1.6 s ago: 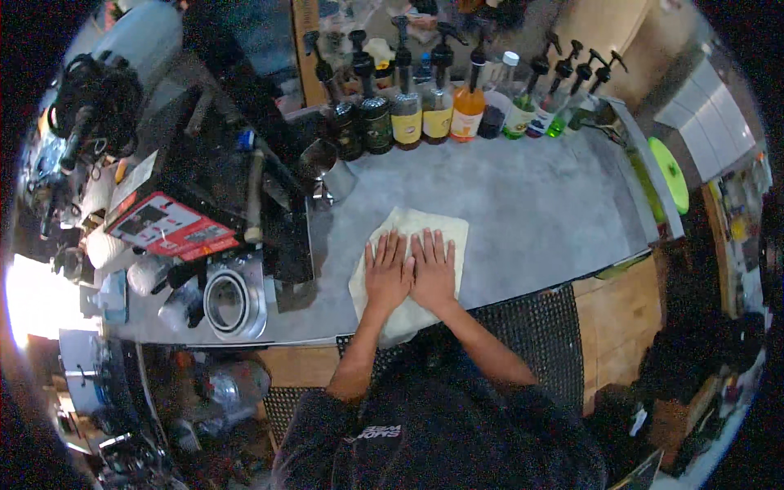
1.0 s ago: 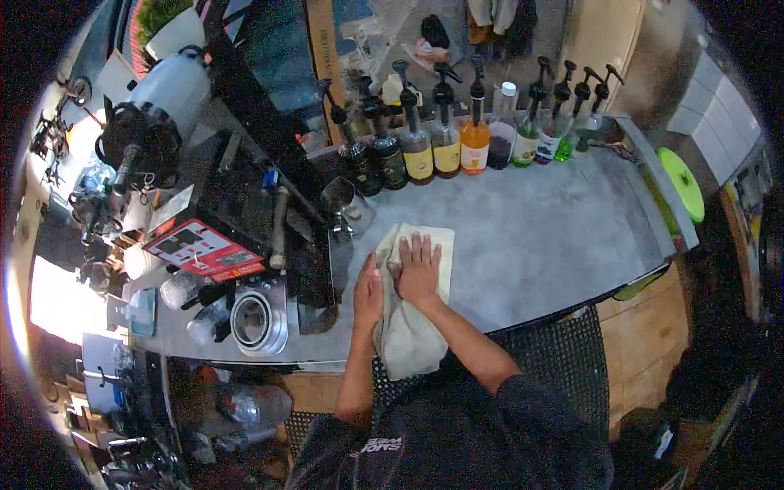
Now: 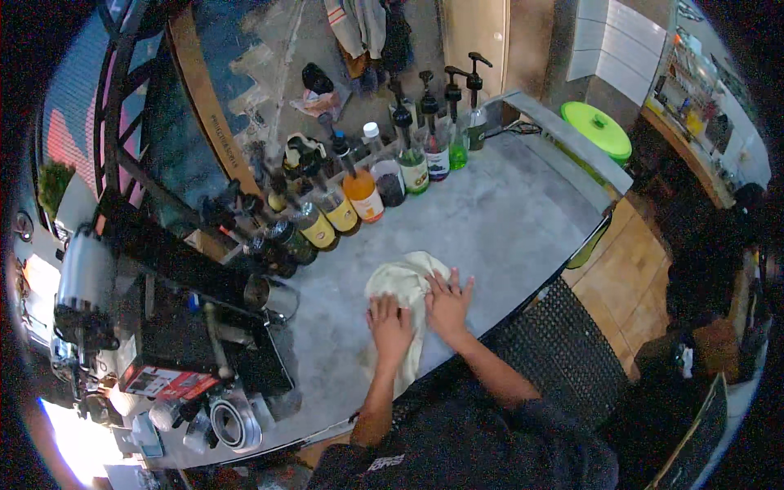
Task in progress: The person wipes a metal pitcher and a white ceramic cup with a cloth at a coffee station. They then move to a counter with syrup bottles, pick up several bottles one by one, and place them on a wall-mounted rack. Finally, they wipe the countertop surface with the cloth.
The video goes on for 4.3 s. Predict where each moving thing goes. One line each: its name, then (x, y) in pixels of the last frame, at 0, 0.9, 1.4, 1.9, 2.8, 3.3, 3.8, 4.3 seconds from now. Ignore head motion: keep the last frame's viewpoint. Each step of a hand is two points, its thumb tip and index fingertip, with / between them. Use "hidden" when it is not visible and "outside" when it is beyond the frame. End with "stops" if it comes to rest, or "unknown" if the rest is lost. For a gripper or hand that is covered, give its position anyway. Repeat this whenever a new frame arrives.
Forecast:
pale yellow cloth: (404, 306) (507, 220) (499, 212) (496, 217) (534, 219) (522, 205) (514, 219) (497, 237)
olive-label pump bottle: (475, 125) (475, 125) (475, 125) (479, 135) (526, 212) (504, 201) (494, 205) (488, 203)
left hand: (407, 310)/(394, 295) (513, 224)/(501, 197) (489, 122)/(463, 99) (492, 100)/(473, 102) (543, 182)/(531, 183) (522, 189)/(501, 174) (515, 178)/(494, 174) (504, 184)/(480, 171)
right hand: (431, 294)/(432, 276) (504, 194)/(512, 185) (503, 180)/(510, 170) (506, 190)/(509, 179) (547, 196)/(538, 192) (531, 184)/(520, 183) (518, 187)/(512, 185) (503, 218)/(505, 212)

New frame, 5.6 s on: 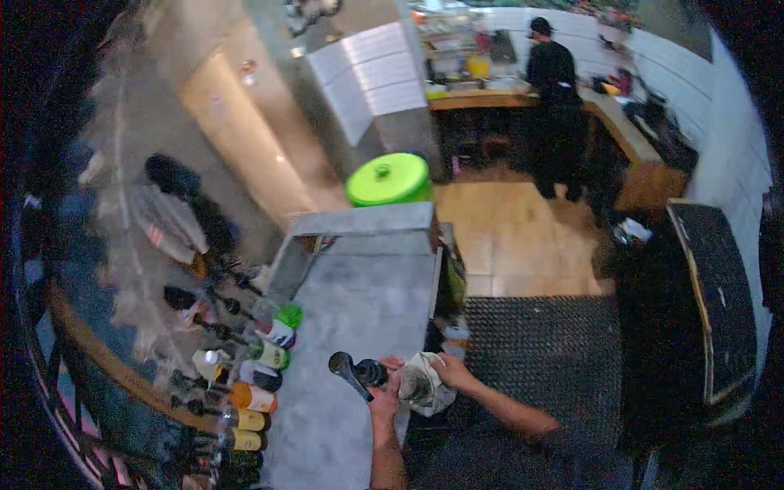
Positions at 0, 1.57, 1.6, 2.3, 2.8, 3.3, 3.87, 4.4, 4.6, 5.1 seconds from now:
pale yellow cloth: (425, 383) (728, 350) (730, 350) (727, 359) stops
olive-label pump bottle: (402, 380) (737, 321) (739, 321) hidden hidden hidden hidden hidden hidden hidden
left hand: (396, 369)/(393, 369) (748, 319)/(746, 314) (751, 320)/(748, 315) unknown
right hand: (428, 361)/(431, 361) (732, 367)/(729, 361) (733, 367)/(731, 361) (727, 362)/(731, 372) (723, 365)/(731, 370) (723, 366)/(731, 370) (742, 358)/(745, 368) (733, 272)/(733, 258) (681, 277)/(677, 256) (510, 349)/(492, 329)

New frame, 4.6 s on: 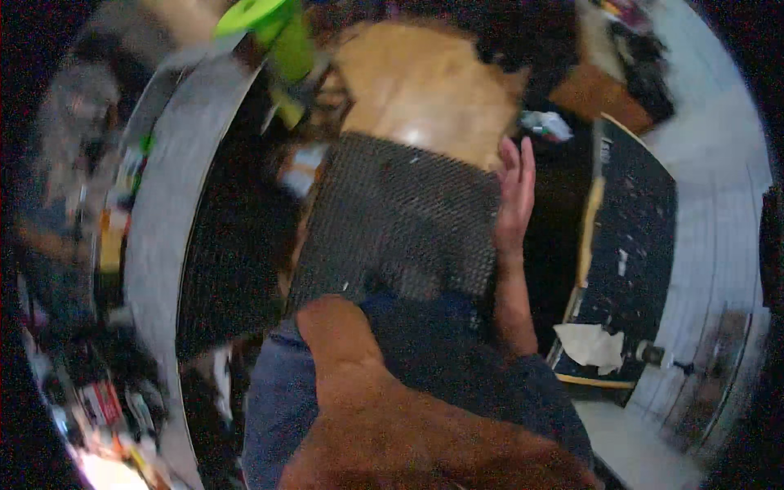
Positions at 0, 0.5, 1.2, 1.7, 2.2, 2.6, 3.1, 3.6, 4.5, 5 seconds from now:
bright green syrup pump bottle: (143, 147) (143, 147) (143, 147) (143, 147) (143, 147) (156, 129) (164, 129) (226, 155) (611, 324) (650, 339)
right hand: (509, 165)/(524, 137) (213, 166)/(217, 145) (118, 182)/(121, 171) (118, 185)/(120, 173) (115, 133)/(125, 114) (112, 129)/(122, 105) (129, 113)/(137, 92) (189, 129)/(212, 99) (659, 329)/(662, 351) (685, 342)/(682, 357)

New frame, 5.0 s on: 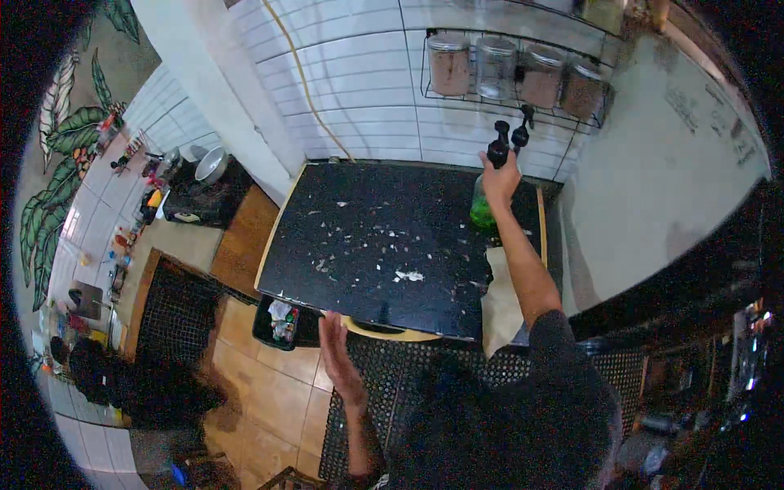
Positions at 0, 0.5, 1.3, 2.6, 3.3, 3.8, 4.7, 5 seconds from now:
bright green syrup pump bottle: (484, 203) (478, 190) stops
purple syrup pump bottle with white label: hidden hidden hidden hidden outside outside (429, 405) (435, 301)
left hand: (329, 355)/(320, 318) (367, 320)/(355, 291) (354, 449)/(315, 428) unknown
right hand: (481, 153)/(499, 151) (477, 142)/(499, 138) (345, 317)/(342, 289) unknown

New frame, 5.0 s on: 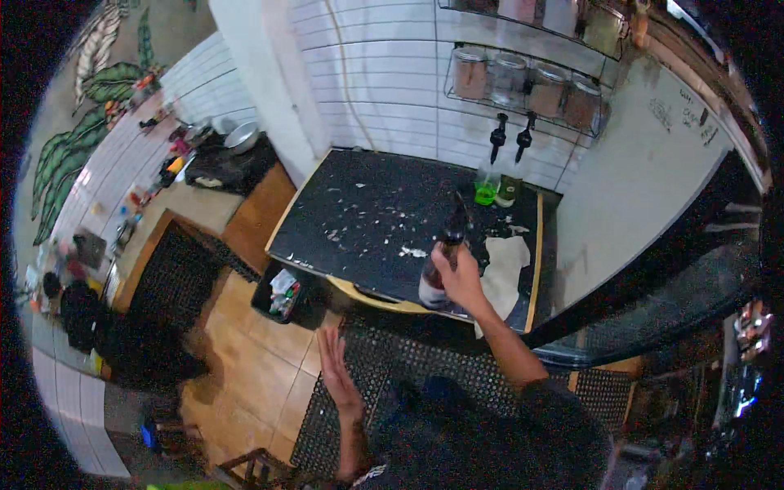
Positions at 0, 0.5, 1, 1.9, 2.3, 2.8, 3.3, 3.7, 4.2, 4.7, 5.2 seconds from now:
purple syrup pump bottle with white label: (436, 279) (460, 180) (459, 170) (464, 184) hidden hidden hidden hidden hidden hidden hidden
green syrup pump bottle with fruit label: hidden hidden hidden hidden hidden hidden hidden hidden hidden outside (289, 488)
left hand: (331, 367)/(319, 330) (326, 292)/(321, 280) (331, 275)/(325, 260) (315, 352)/(303, 335) outside unknown
right hand: (437, 254)/(443, 247) (459, 163)/(466, 164) (459, 154)/(471, 151) (463, 165)/(476, 154) (345, 244)/(357, 228) outside unknown

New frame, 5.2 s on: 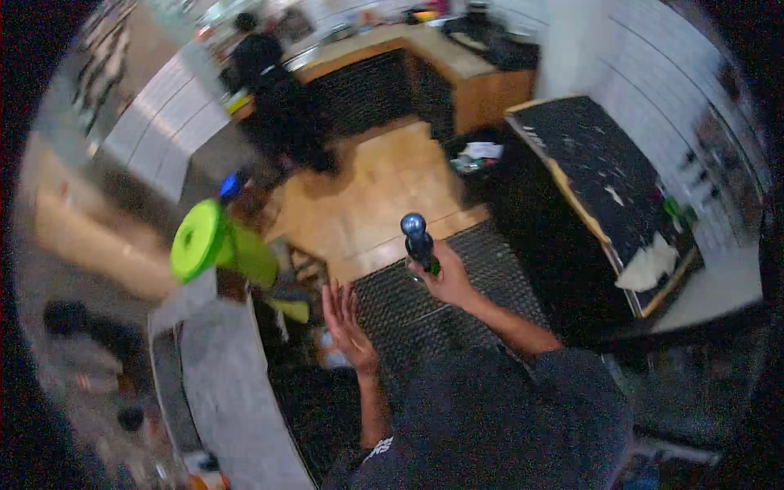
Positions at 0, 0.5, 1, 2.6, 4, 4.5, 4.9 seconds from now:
green syrup pump bottle with fruit label: (424, 263) (551, 257) (606, 215) (649, 173) hidden hidden hidden
left hand: (335, 330)/(324, 290) (479, 187)/(484, 173) (515, 126)/(524, 128) (551, 129)/(548, 133) outside outside outside
right hand: (412, 268)/(419, 246) (551, 244)/(565, 247) (618, 199)/(627, 201) (654, 155)/(671, 162) (261, 401)/(241, 382) (180, 465)/(171, 454) (181, 461)/(180, 454)

